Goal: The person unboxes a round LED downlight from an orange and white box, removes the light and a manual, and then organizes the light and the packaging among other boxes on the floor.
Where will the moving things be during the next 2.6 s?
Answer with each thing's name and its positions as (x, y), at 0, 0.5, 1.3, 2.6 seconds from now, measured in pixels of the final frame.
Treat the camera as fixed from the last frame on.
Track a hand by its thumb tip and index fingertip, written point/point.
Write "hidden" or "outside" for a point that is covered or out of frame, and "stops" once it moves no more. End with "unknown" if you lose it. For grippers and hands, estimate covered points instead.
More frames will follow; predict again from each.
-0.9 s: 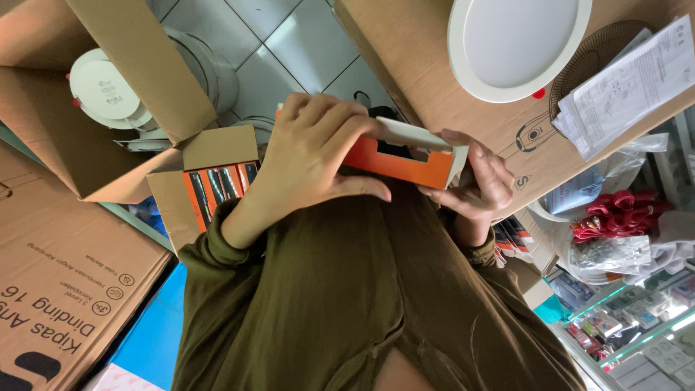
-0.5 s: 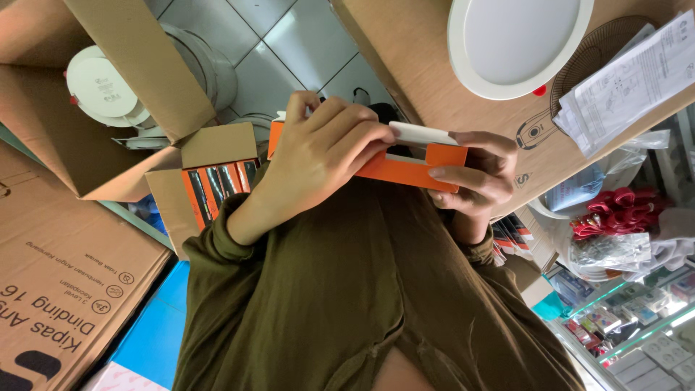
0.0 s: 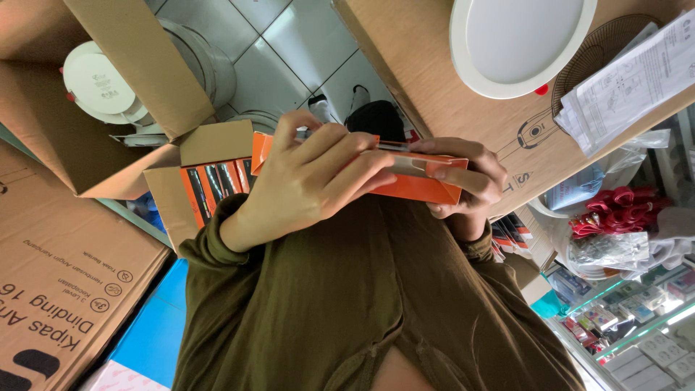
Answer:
orange and black downlight box: (375, 172) (378, 176) (375, 154) (361, 148)
left hand: (386, 175)/(383, 153) (284, 221)/(271, 152) (325, 160)/(301, 148) (361, 218)/(318, 186)
right hand: (427, 203)/(441, 168) (468, 204)/(516, 164) (440, 147)/(466, 133) (416, 200)/(434, 150)

